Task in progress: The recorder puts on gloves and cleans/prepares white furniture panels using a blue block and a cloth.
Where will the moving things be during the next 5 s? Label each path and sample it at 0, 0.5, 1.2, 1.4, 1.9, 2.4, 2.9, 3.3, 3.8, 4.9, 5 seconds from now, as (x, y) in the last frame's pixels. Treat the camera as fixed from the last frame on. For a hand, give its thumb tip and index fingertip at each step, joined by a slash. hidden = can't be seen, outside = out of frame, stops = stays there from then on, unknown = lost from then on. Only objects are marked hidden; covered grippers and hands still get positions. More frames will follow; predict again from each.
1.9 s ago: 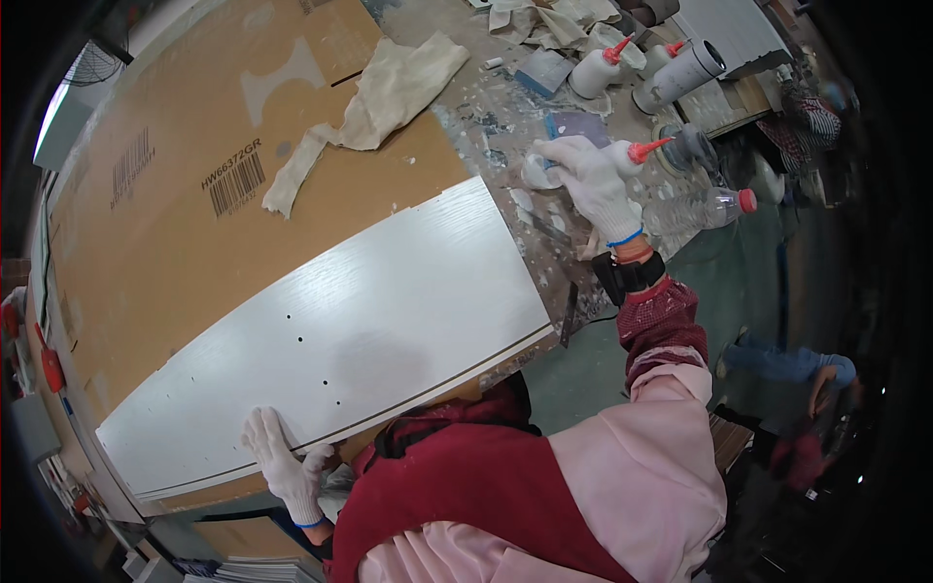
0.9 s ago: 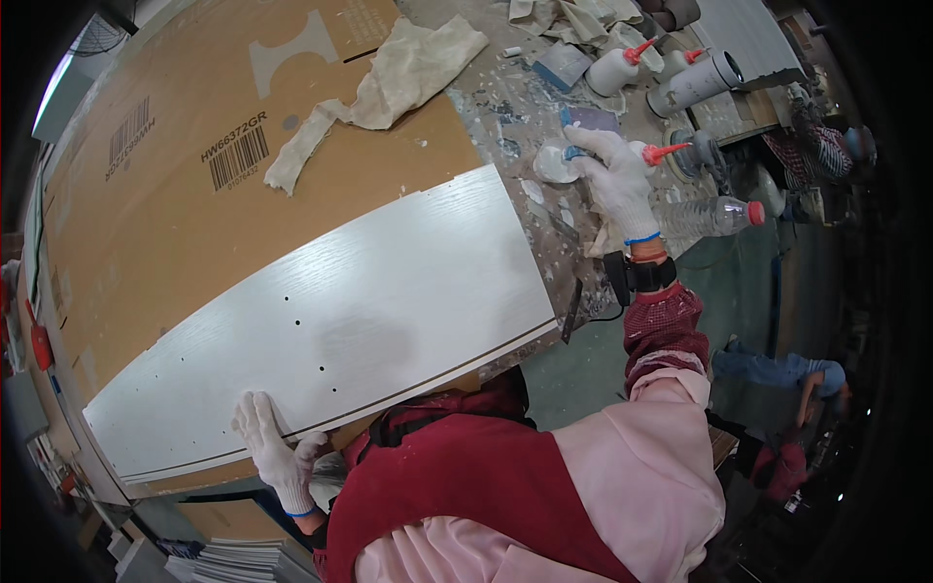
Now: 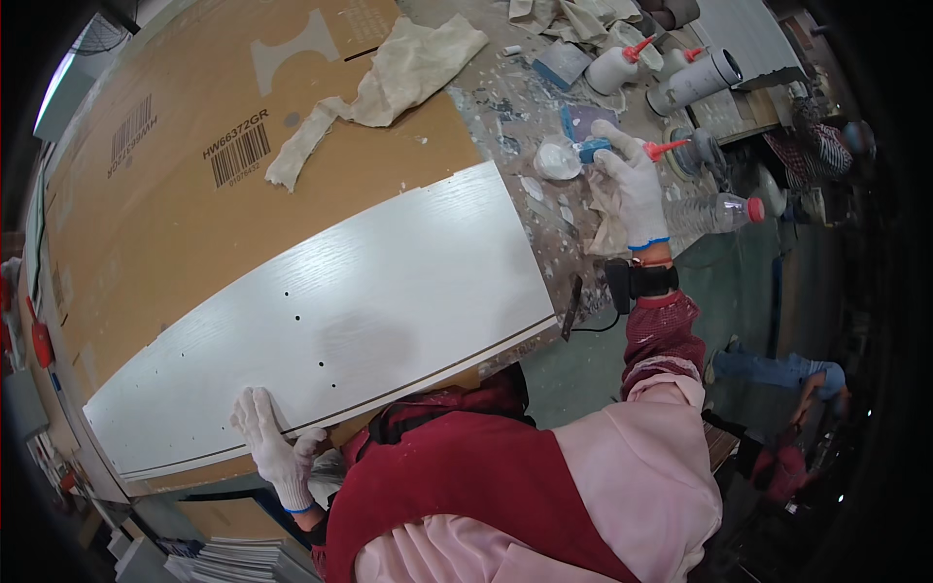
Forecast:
small blue block: (592, 150) (598, 153) (625, 161) (629, 188) (628, 294) (500, 376) (301, 386) (265, 411) (152, 444) (115, 477) (116, 477)
left hand: (327, 428)/(257, 393) (327, 429)/(257, 392) (327, 428)/(257, 392) (326, 428)/(258, 391) (319, 424)/(263, 388) (235, 447)/(209, 424) (201, 457)/(173, 445) (167, 475)/(164, 468) (152, 480)/(144, 471) (144, 477)/(142, 466) (144, 478)/(142, 466)
right hand: (600, 155)/(596, 130) (609, 153)/(595, 134) (630, 162)/(619, 140) (641, 191)/(630, 168) (645, 301)/(633, 272) (513, 384)/(496, 340) (307, 387)/(287, 350) (260, 412)/(252, 377) (142, 450)/(142, 417) (116, 474)/(109, 476) (117, 474)/(111, 476)

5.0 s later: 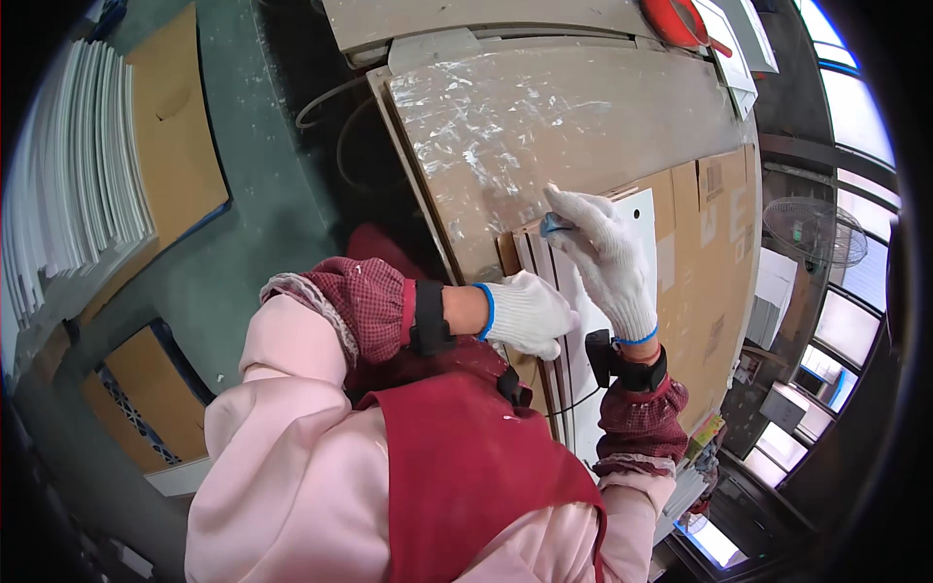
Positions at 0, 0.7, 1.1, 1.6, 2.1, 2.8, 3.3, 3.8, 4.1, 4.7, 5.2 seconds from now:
small blue block: (555, 224) (545, 230) (567, 220) (576, 223) (611, 241) (627, 254) (649, 259) (671, 191) (662, 183) (665, 178) (655, 182)
left hand: (547, 347)/(549, 325) (549, 348)/(549, 326) (551, 348)/(549, 326) (549, 348)/(542, 328) (541, 214)/(522, 211) (510, 138)/(521, 164) (488, 132)/(477, 161) (486, 151)/(473, 173) stops
right hand: (563, 239)/(558, 192) (559, 247)/(541, 202) (571, 238)/(572, 188) (585, 236)/(589, 193) (619, 250)/(625, 212) (639, 262)/(642, 228) (660, 266)/(660, 240) (675, 198)/(680, 179) (662, 191)/(668, 163) (665, 187)/(672, 159) (655, 192)/(658, 161)

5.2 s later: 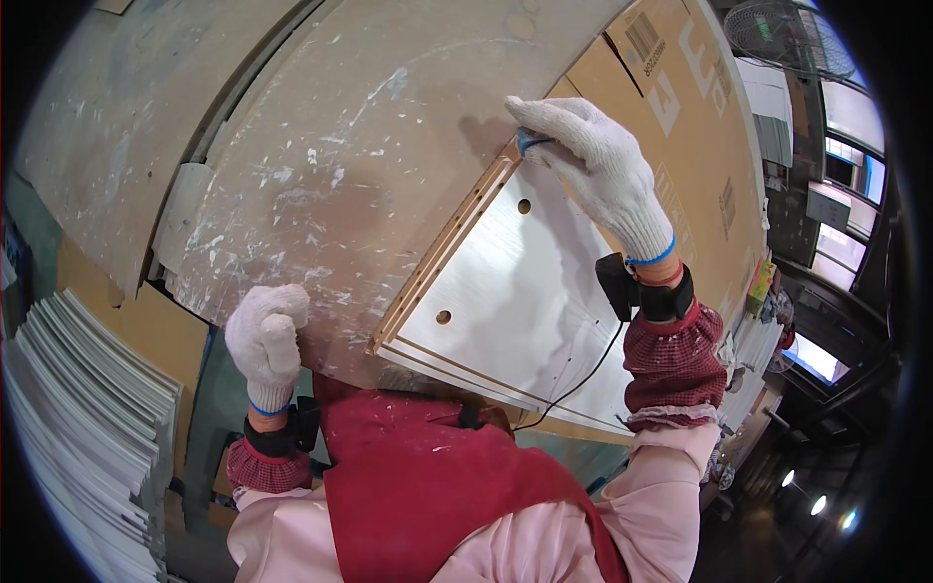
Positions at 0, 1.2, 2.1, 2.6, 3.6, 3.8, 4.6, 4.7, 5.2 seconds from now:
small blue block: (531, 140) (554, 135) (548, 139) (548, 137) (645, 309) (647, 336) (610, 229) (606, 210) (592, 191)
left hand: (281, 315)/(295, 304) (278, 312)/(293, 300) (273, 313)/(291, 296) (274, 311)/(290, 295) (535, 146)/(505, 136) (537, 148)/(505, 139) (451, 76)/(463, 117) (351, 82)/(407, 120) (201, 262)/(263, 254)
right hand: (541, 150)/(518, 105) (566, 148)/(565, 106) (554, 155)/(553, 108) (553, 152)/(553, 102) (654, 323)/(659, 282) (656, 348)/(663, 310) (626, 241)/(621, 204) (621, 222)/(616, 187) (604, 202)/(601, 167)

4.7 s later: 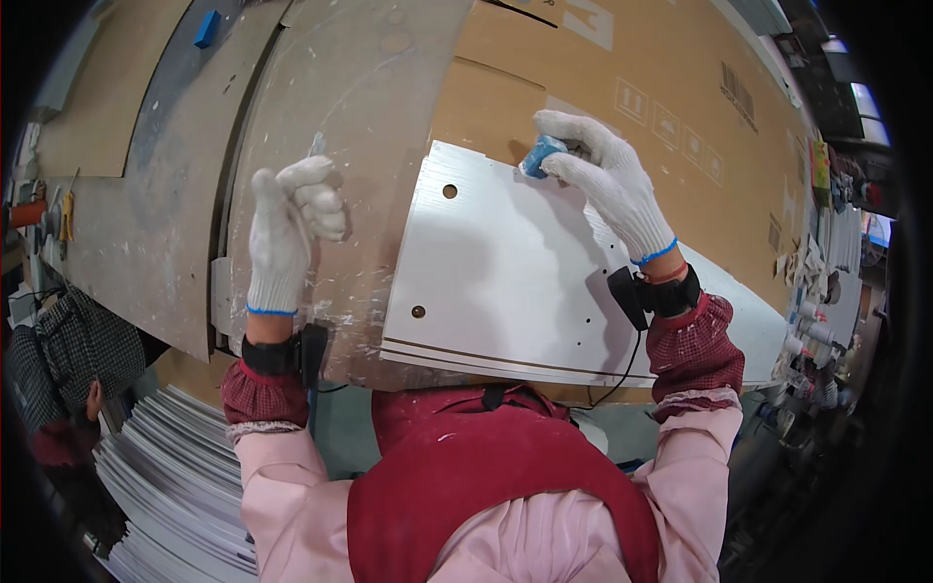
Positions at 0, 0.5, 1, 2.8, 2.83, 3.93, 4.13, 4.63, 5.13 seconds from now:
small blue block: (541, 156) (519, 146) (530, 146) (667, 402) (671, 407) (744, 346) (749, 313) (745, 272) (741, 273)
left hand: (263, 176)/(329, 172) (239, 323)/(287, 306) (240, 322)/(284, 300) (318, 337)/(335, 357) (315, 340)/(336, 358) (645, 375)/(634, 365) (637, 365)/(628, 359) (616, 365)/(615, 358) (608, 366)/(612, 354)
right hand: (556, 160)/(546, 129) (530, 149)/(521, 118) (545, 148)/(535, 115) (680, 415)/(687, 380) (682, 415)/(689, 382) (751, 350)/(750, 329) (758, 318)/(753, 295) (750, 281)/(747, 258) (745, 279)/(744, 258)

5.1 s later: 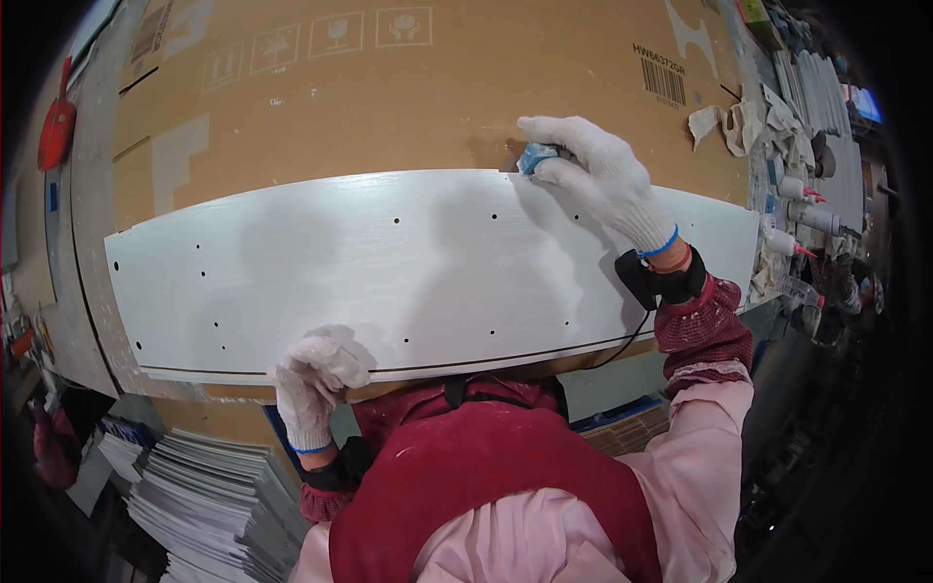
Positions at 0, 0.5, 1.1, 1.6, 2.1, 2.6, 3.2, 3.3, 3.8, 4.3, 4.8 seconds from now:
small blue block: (535, 157) (536, 155) (542, 143) (529, 151) (542, 140) (536, 146) (534, 169) (476, 243) (400, 297) (349, 307) (343, 313)
left hand: (266, 370)/(319, 345) (266, 371)/(318, 339) (263, 371)/(317, 346) (263, 370)/(314, 339) (262, 372)/(316, 347) (262, 373)/(316, 345) (298, 371)/(342, 344) (348, 366)/(386, 340) (397, 302)/(424, 290) (373, 316)/(394, 306) (353, 315)/(369, 303)
right hand: (550, 166)/(534, 130) (550, 161)/(537, 124) (555, 150)/(543, 116) (543, 157)/(531, 123) (557, 145)/(544, 112) (549, 153)/(535, 120) (555, 202)/(545, 154) (502, 268)/(491, 233) (442, 355)/(419, 334) (537, 223)/(521, 173) (537, 216)/(533, 166)

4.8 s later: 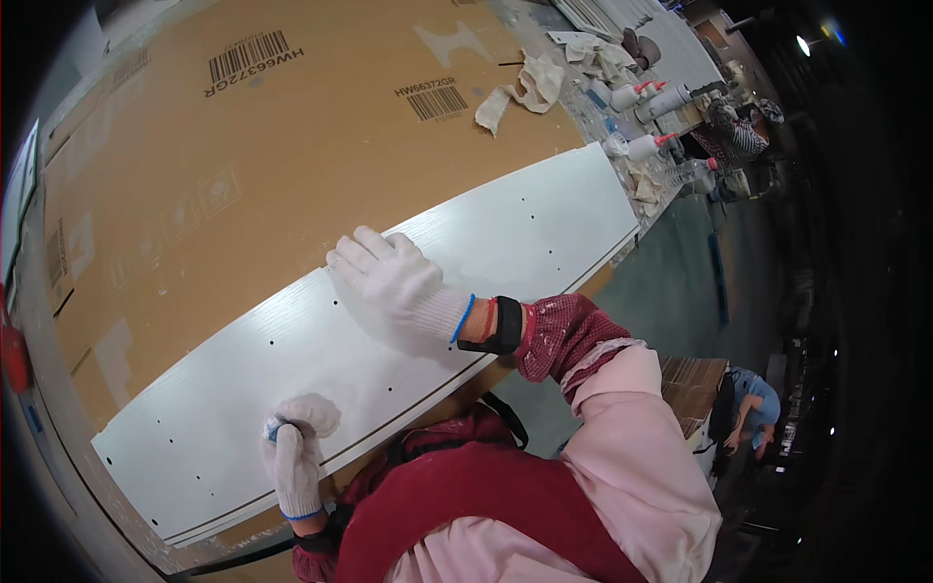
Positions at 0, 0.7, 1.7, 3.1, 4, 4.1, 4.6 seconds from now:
small blue block: (274, 430) (356, 405) (443, 357) (438, 368) (431, 363) (431, 365) (426, 402)
small beige cloth: (644, 185) (644, 185) (646, 181) (561, 165) (597, 191) (596, 197) (590, 189)
left hand: (281, 428)/(291, 415) (370, 394)/(382, 390) (449, 332)/(448, 334) (441, 339)/(439, 335) (436, 337)/(429, 334) (437, 336)/(430, 333) (444, 382)/(441, 377)
right hand: (369, 285)/(339, 251) (539, 280)/(537, 277) (653, 175)/(651, 163) (571, 163)/(574, 160) (598, 186)/(602, 183) (598, 193)/(602, 191) (588, 187)/(590, 175)

